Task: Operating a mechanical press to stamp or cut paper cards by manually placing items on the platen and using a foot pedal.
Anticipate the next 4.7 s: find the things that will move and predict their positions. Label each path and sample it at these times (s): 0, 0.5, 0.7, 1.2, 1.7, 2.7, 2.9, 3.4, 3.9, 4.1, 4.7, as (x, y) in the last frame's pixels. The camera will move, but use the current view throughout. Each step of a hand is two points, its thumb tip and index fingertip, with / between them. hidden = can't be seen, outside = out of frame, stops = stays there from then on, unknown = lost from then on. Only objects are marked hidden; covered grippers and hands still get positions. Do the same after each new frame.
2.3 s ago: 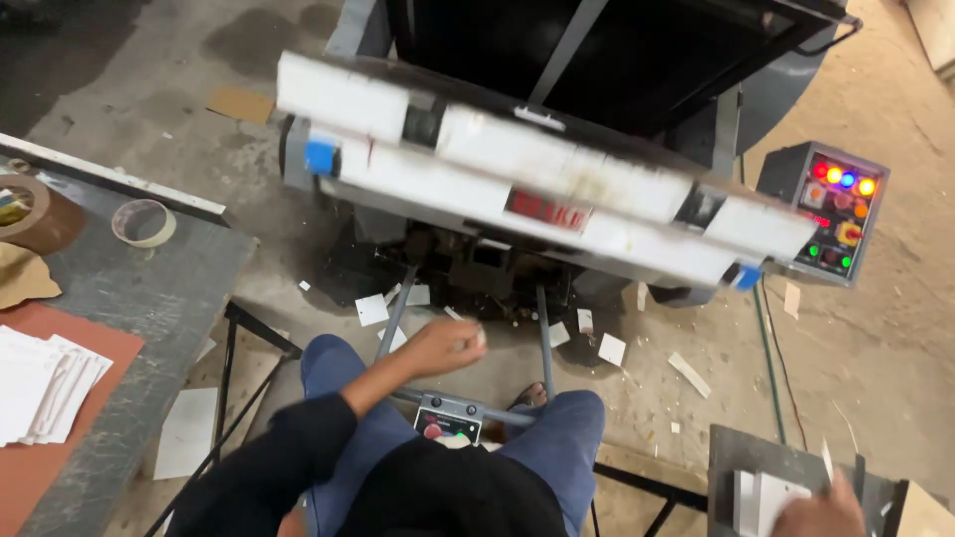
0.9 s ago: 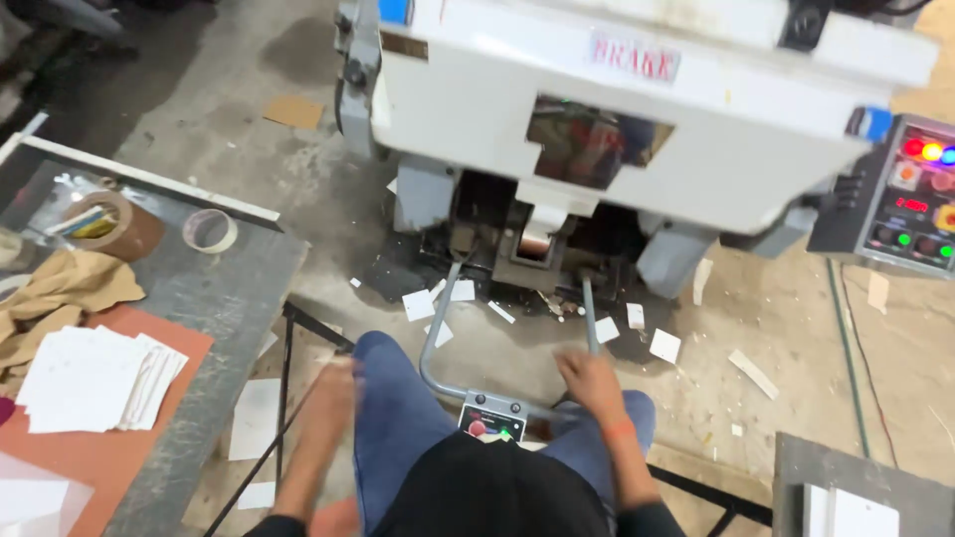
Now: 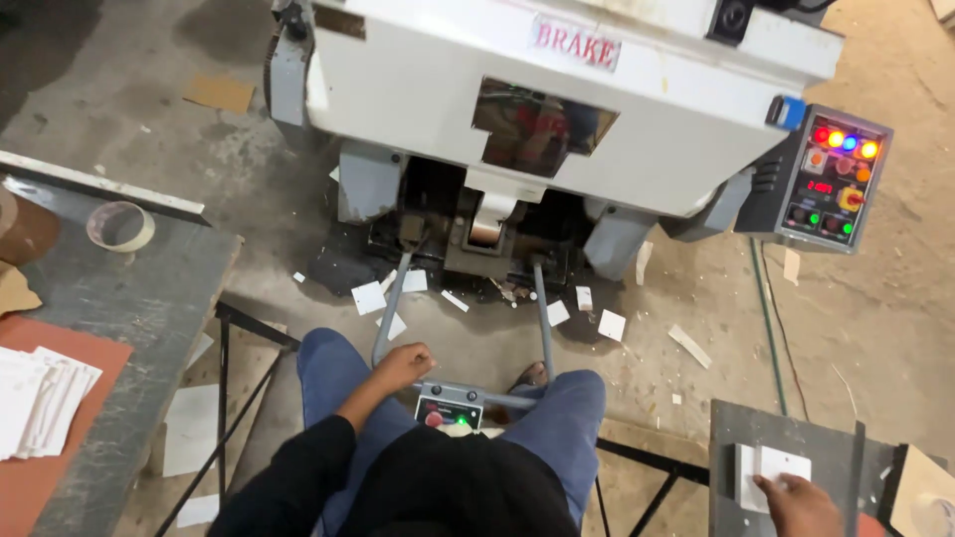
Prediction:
white paper card: hidden (495, 206) (483, 257) outside outside outside outside outside hidden hidden hidden
white paper card: (785, 473) (680, 290) (505, 242) (496, 150) hidden hidden (505, 161) (373, 332) outside outside outside
white paper card: hidden hidden hidden hidden hidden (848, 421) (714, 272) (489, 234) (503, 89) (505, 96) (511, 116)
left hand: (433, 360)/(429, 358) (514, 280)/(514, 263) (498, 318)/(496, 265) (61, 428)/(45, 408) (310, 389)/(305, 366) (473, 342)/(473, 339) (534, 258)/(536, 255) (372, 365)/(387, 346) (58, 446)/(47, 433) (226, 393)/(229, 381) (436, 376)/(428, 371)
right hand: (761, 474)/(782, 476) (687, 326)/(687, 312) (529, 273)/(520, 249) (487, 170)/(502, 160) (663, 345)/(659, 332) (833, 445)/(838, 425) (721, 316)/(724, 293) (498, 257)/(487, 239) (511, 140)/(520, 123) (539, 301)/(545, 303) (767, 484)/(801, 505)

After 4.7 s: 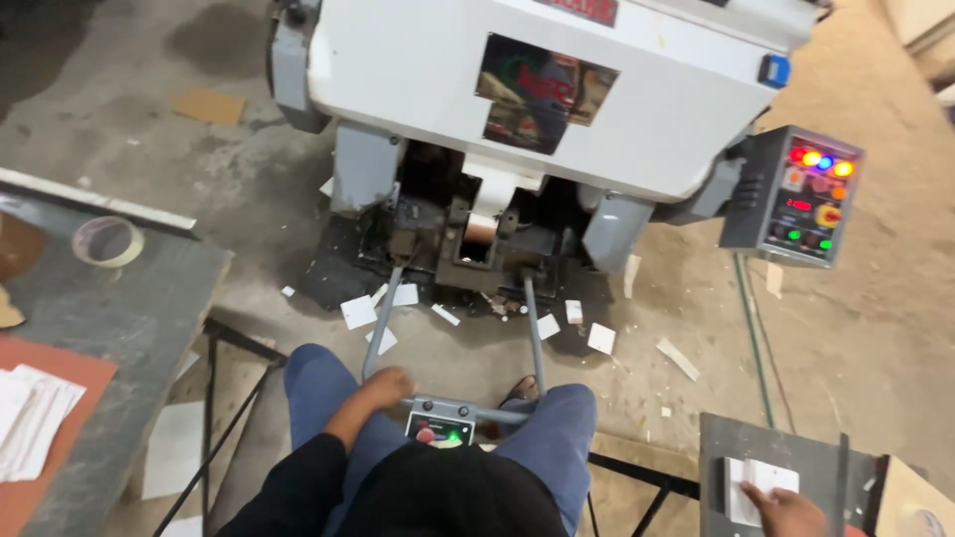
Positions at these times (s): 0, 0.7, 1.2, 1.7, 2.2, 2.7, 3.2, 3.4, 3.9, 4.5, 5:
white paper card: (490, 131) (497, 153) (380, 340) outside outside outside outside outside outside hidden hidden
white paper card: (773, 485) (709, 296) (476, 234) (490, 101) (494, 110) (499, 119) (504, 128) (504, 128) (226, 354) hidden hidden
white paper card: hidden hidden hidden hidden hidden (780, 468) (814, 402) (619, 257) (468, 217) hidden hidden
left hand: (419, 389)/(411, 384) (516, 270)/(517, 268) (386, 371)/(398, 351) (7, 483)/outside (436, 432)/(427, 424) (419, 367)/(419, 376) (487, 338)/(484, 335) (509, 266)/(505, 247) (272, 394)/(279, 381) (262, 422)/(274, 410) (438, 405)/(439, 395)
right hand: (744, 481)/(776, 499) (722, 334)/(723, 312) (484, 264)/(471, 244) (468, 136)/(473, 114) (651, 398)/(654, 396) (752, 463)/(759, 479) (790, 406)/(787, 373) (630, 297)/(629, 270) (471, 239)/(463, 224) (707, 339)/(706, 328) (766, 466)/(780, 480)

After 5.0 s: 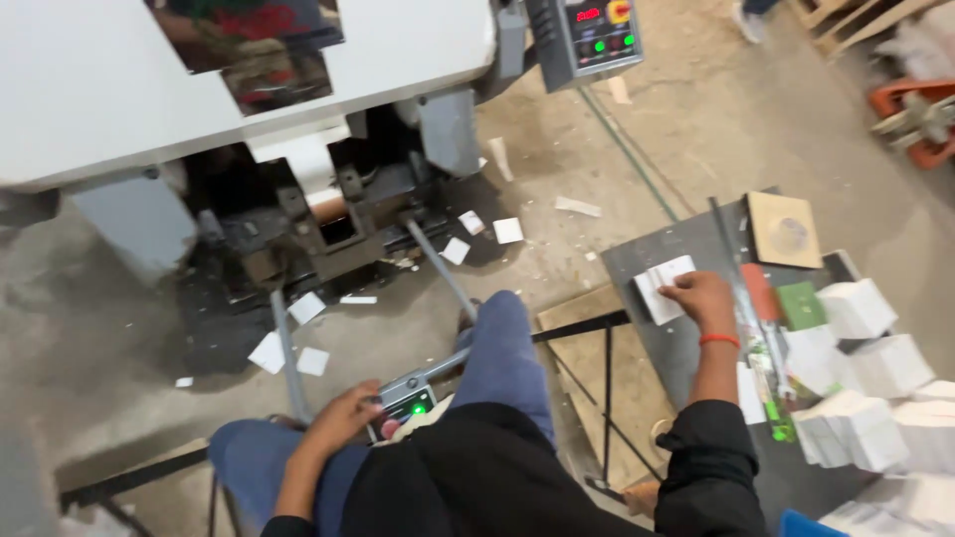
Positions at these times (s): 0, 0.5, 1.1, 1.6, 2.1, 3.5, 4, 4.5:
white paper card: (675, 283) (682, 268) (415, 194) (285, 190) hidden (320, 164) (192, 465) hidden
white paper card: hidden hidden hidden hidden hidden (531, 184) (315, 221) hidden
left hand: (373, 405)/(372, 394) (355, 374)/(357, 377) (380, 258)/(350, 216) (272, 486)/(271, 459) unknown
right hand: (664, 287)/(679, 292) (683, 280)/(683, 280) (447, 233)/(427, 209) (297, 213)/(301, 196) (532, 293)/(523, 277) (558, 214)/(544, 192) (339, 238)/(319, 230) (302, 270)/(298, 248)

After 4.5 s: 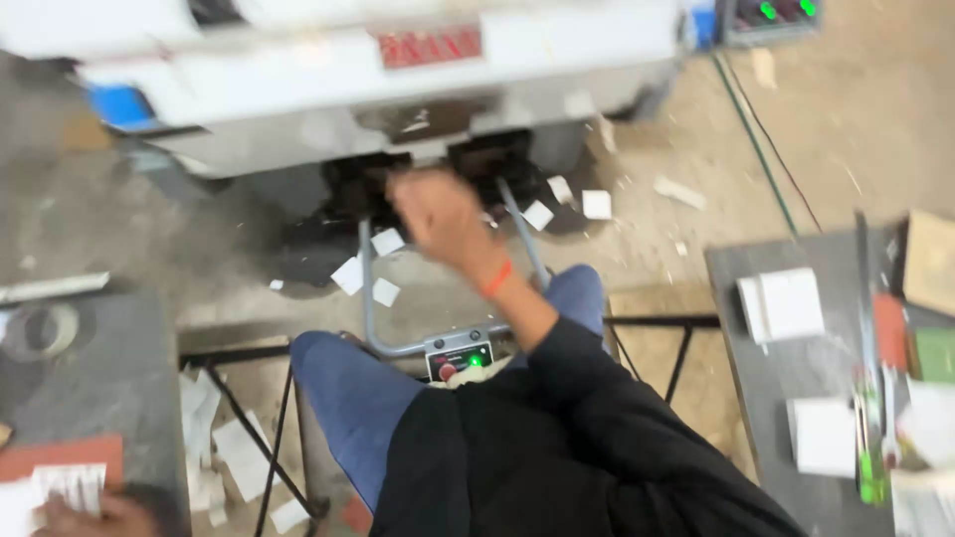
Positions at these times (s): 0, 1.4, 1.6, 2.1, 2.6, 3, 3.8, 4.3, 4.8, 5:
white paper card: hidden (373, 41) (373, 41) (206, 376) outside hidden hidden hidden hidden hidden
white paper card: hidden (794, 204) (563, 155) (420, 153) hidden hidden hidden (424, 203) outside outside
white paper card: hidden hidden hidden hidden hidden hidden (794, 295) (435, 183) (410, 114) (362, 18)
left hand: (142, 473)/(128, 471) (429, 271)/(439, 265) (460, 199)/(460, 183) (228, 407)/(229, 387) (164, 465)/(147, 460) (458, 342)/(460, 323) (431, 307)/(426, 286) (460, 257)/(435, 209) (104, 525)/(74, 520) (101, 526)/(58, 532)
right hand: (396, 214)/(397, 192) (794, 241)/(786, 227) (588, 190)/(581, 171) (434, 174)/(420, 157) (437, 187)/(439, 186) (721, 268)/(727, 267) (813, 311)/(813, 304) (476, 209)/(459, 186) (407, 138)/(414, 118) (370, 63)/(375, 39)

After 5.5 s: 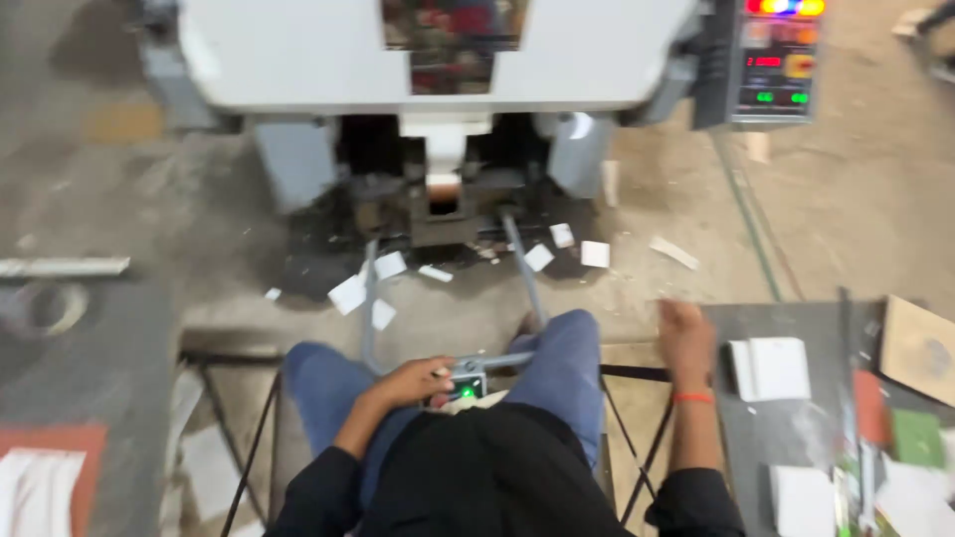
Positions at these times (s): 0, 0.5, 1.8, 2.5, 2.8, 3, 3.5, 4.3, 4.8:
white paper card: hidden hidden (49, 475) outside hidden hidden hidden hidden hidden
white paper card: hidden (786, 374) (433, 171) hidden hidden hidden (435, 78) (152, 436) outside
white paper card: hidden hidden hidden hidden (765, 366) (788, 393) (660, 318) (432, 185) hidden
left hand: (444, 389)/(447, 375) (397, 356)/(409, 362) (94, 495)/(73, 483) (418, 413)/(424, 396) (413, 383)/(412, 364) (408, 357)/(418, 352) (451, 362)/(457, 351) (162, 461)/(150, 452) (84, 521)/(75, 519)
right hand: (664, 314)/(658, 310) (773, 381)/(784, 383) (427, 193)/(437, 174) (587, 328)/(584, 322) (744, 352)/(773, 368) (764, 391)/(778, 403) unknown

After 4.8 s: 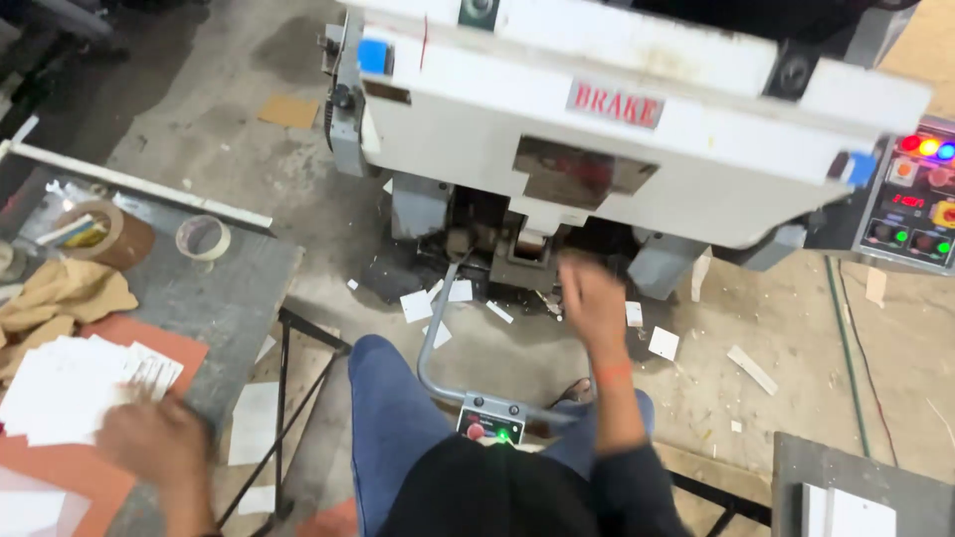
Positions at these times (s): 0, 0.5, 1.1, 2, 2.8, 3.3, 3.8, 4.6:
white paper card: hidden hidden hidden (292, 352) (102, 356) hidden hidden hidden
white paper card: hidden outside (881, 528) (541, 228) hidden hidden (589, 129) (284, 337)
white paper card: hidden hidden hidden hidden hidden (864, 535) (737, 412) (538, 219)
left hand: (175, 412)/(169, 409) (483, 416)/(492, 396) (468, 355)/(472, 349) (295, 377)/(294, 370) (466, 422)/(475, 413) (463, 376)/(464, 372) (518, 382)/(525, 377) (289, 371)/(294, 358)
right hand: (571, 269)/(575, 271) (814, 531)/outside outside (547, 251)/(538, 234) (691, 423)/(690, 416) outside unknown

